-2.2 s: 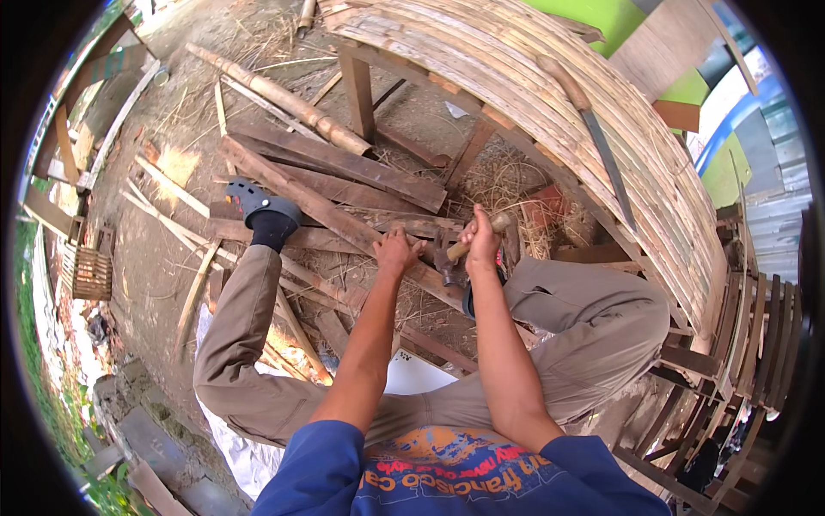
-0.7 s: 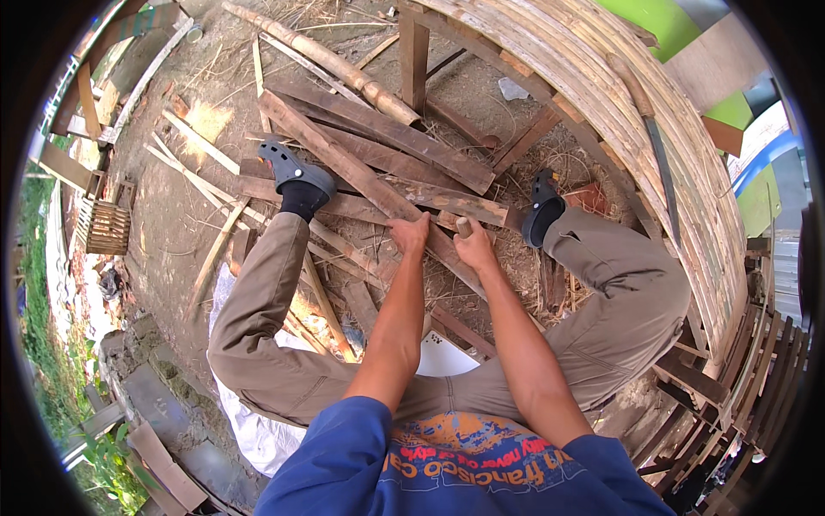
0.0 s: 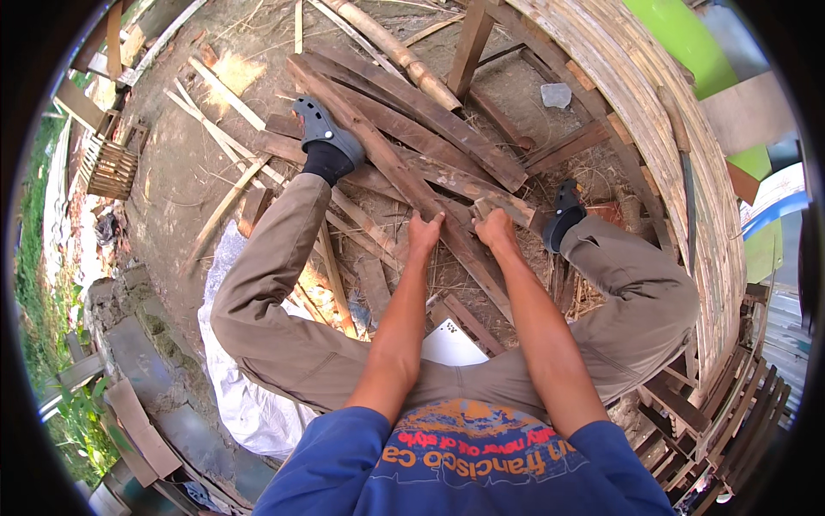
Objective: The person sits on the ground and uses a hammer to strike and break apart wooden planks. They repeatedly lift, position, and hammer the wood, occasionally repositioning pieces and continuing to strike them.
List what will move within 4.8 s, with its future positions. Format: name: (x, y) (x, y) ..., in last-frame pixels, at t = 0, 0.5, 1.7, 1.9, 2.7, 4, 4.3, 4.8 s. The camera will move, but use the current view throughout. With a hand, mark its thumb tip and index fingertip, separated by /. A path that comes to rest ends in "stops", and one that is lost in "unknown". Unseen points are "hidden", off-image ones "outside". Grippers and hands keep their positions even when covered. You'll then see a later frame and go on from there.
wooden-handled claw hammer: (481, 217) (513, 221) (482, 235) (465, 221) (437, 211) (415, 213) (431, 205) (429, 208)
long brown wooden plank: (406, 183) (414, 203) (380, 193) stops
small wooden block: (486, 206) (482, 203) (429, 232) (431, 230) (433, 230) hidden (423, 236) (419, 237)
left hand: (441, 213)/(427, 206) (430, 216)/(427, 216) (413, 224)/(421, 222) (410, 221)/(422, 219) (426, 224)/(424, 228) (381, 198)/(407, 189) (414, 229)/(407, 225) (404, 228)/(416, 232)
right hand: (474, 221)/(488, 219) (485, 208)/(493, 216) (454, 182)/(465, 209) (451, 165)/(454, 196) (407, 169)/(423, 187) (391, 163)/(396, 184) (407, 140)/(410, 160) (409, 146)/(419, 168)

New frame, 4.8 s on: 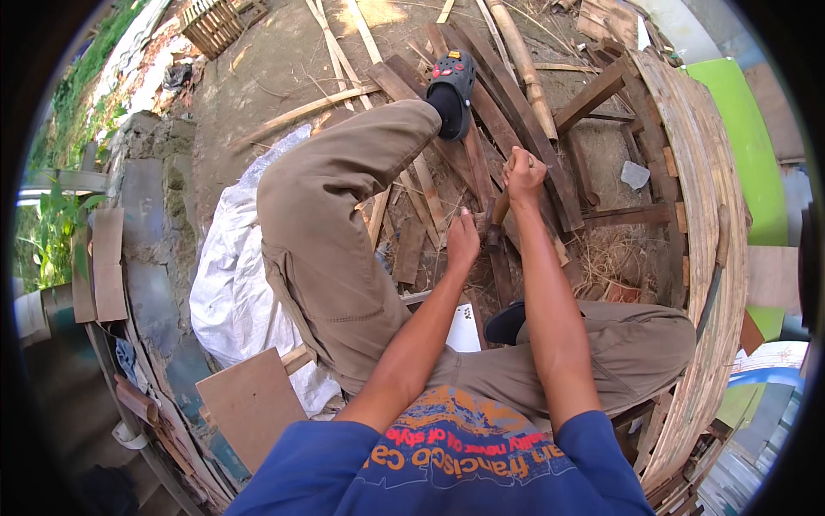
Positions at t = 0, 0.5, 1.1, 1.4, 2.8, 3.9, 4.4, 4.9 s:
wooden-handled claw hammer: (503, 201) (501, 180) (489, 203) (527, 256) (531, 248) (518, 237) (517, 223) (520, 225)
left hand: (466, 210)/(471, 221) (480, 155)/(497, 162) (484, 195)/(485, 195) (512, 246)/(519, 248) (472, 243)/(463, 225) (485, 242)/(483, 232) (515, 244)/(516, 233) (537, 221)/(530, 216)
right hand: (515, 143)/(513, 165) (490, 152)/(487, 167) (479, 184)/(479, 196) (512, 242)/(512, 253) (563, 224)/(557, 240) (515, 198)/(510, 213) (510, 187)/(508, 204) (550, 234)/(536, 245)

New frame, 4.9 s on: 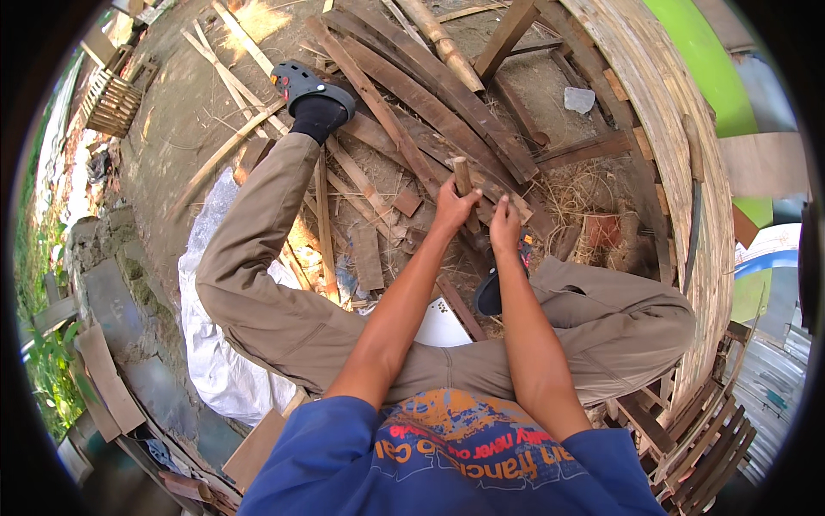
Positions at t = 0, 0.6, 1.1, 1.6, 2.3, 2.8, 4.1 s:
wooden-handled claw hammer: (467, 196) (450, 198) (455, 200) (467, 217) (435, 194) (424, 185) (518, 208)
small wooden block: (430, 223) (430, 223) (430, 223) (430, 223) (430, 223) (430, 223) (418, 249)
left hand: (482, 188)/(473, 185) (440, 142)/(428, 142) (444, 157)/(437, 135) (481, 163)/(473, 185) (421, 127)/(414, 142) (418, 126)/(410, 127) (432, 248)/(420, 235)
right hand: (502, 194)/(492, 207) (495, 192)/(466, 205) (489, 178)/(462, 195) (499, 215)/(475, 226) (485, 194)/(459, 211) (464, 176)/(446, 191) (502, 200)/(504, 218)

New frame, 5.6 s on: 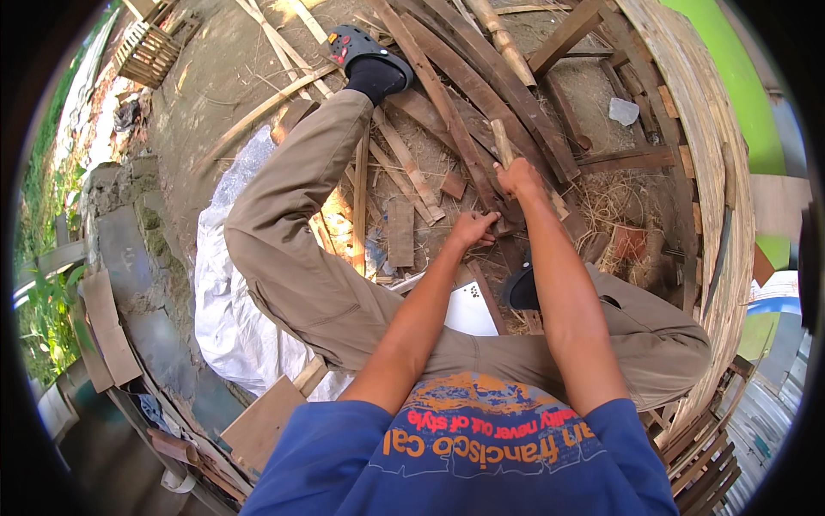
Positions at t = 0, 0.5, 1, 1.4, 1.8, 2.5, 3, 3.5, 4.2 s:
left hand: (498, 212)/(489, 224) (502, 210)/(494, 222) (498, 216)/(494, 221) (500, 212)/(494, 218) (502, 211)/(496, 218) (497, 212)/(490, 219) (495, 214)/(483, 222) (497, 220)/(485, 222) (485, 203)/(475, 207)
right hand: (495, 165)/(511, 178) (493, 158)/(507, 172) (498, 157)/(508, 168) (496, 158)/(506, 174) (493, 155)/(505, 173) (504, 141)/(503, 169) (495, 153)/(500, 173) (486, 130)/(496, 152) (486, 139)/(493, 160)

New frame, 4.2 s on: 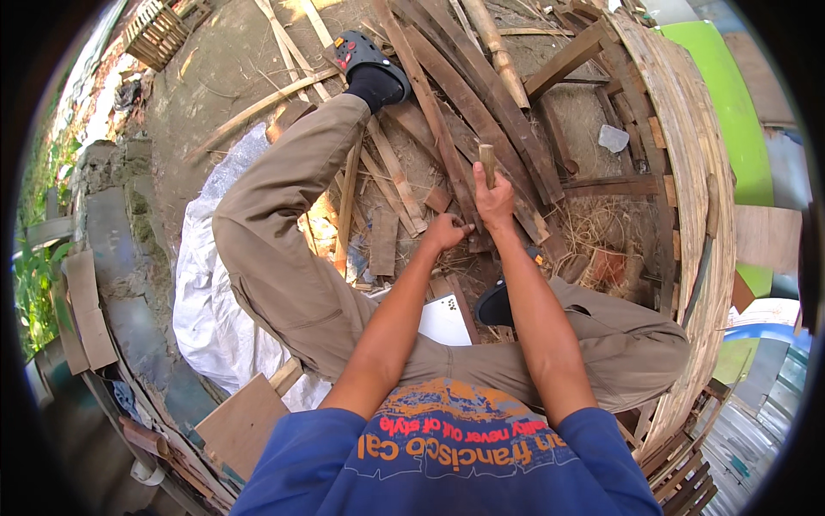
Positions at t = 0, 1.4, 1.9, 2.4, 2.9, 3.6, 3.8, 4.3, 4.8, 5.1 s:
wooden-handled claw hammer: (489, 187) (448, 181) (470, 216) (498, 220) (532, 273) (495, 270) (482, 260) (531, 253) (515, 248) (515, 251)
small wooden block: (474, 240) hidden hidden hidden (498, 291) (498, 291) (498, 291) (500, 246) (480, 216) (450, 164)
left hand: (469, 223)/(458, 227) (443, 168)/(454, 175) (468, 202)/(481, 210) (474, 203)/(492, 216) (535, 260)/(538, 269) (436, 181)/(451, 188) (412, 177)/(412, 182) (480, 237)/(464, 231) (450, 212)/(448, 216) (432, 174)/(432, 176)
right hand: (475, 162)/(480, 182) (448, 152)/(445, 164) (461, 194)/(459, 197) (496, 197)/(496, 225) (549, 273)/(541, 284) (525, 238)/(525, 271) (488, 219)/(492, 251) (553, 228)/(542, 258) (547, 218)/(539, 245) (540, 221)/(532, 250)

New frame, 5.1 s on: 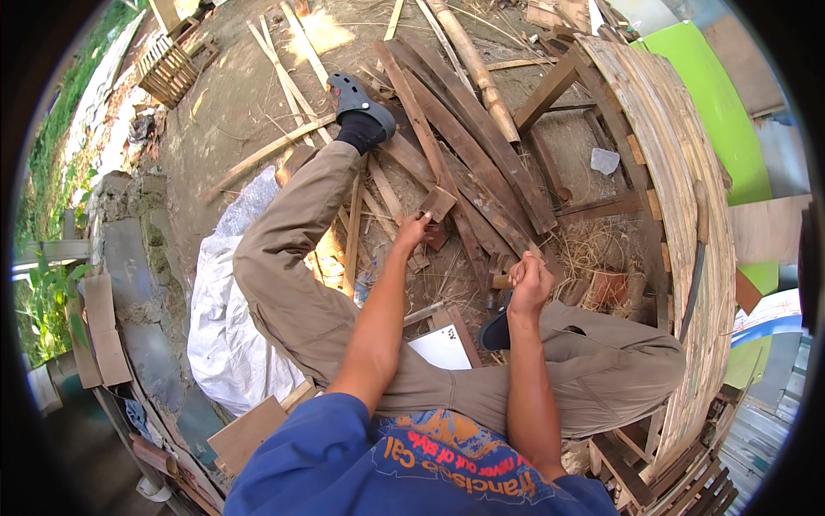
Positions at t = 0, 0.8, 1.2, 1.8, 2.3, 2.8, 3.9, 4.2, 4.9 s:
wooden-handled claw hammer: (507, 280) (480, 263) (452, 196) (438, 176) (435, 169) (452, 183) (436, 167) (438, 165) (446, 168)
small wooden block: (438, 204) (421, 193) (420, 198) (419, 202) (421, 201) (422, 198) (422, 211) (433, 206) (403, 231)
left hand: (431, 212)/(432, 214) (445, 194)/(442, 195) (447, 197)/(452, 198) (443, 199)/(450, 202) (444, 199)/(451, 205) (449, 196)/(449, 197) (447, 207)/(450, 209) (449, 205)/(452, 210) (452, 202)/(453, 205)
right hand: (529, 250)/(523, 278) (502, 232)/(501, 263) (456, 145)/(460, 170) (397, 120)/(413, 139) (404, 114)/(410, 126) (437, 130)/(446, 146) (406, 128)/(420, 144) (402, 127)/(416, 139) (420, 128)/(435, 144)

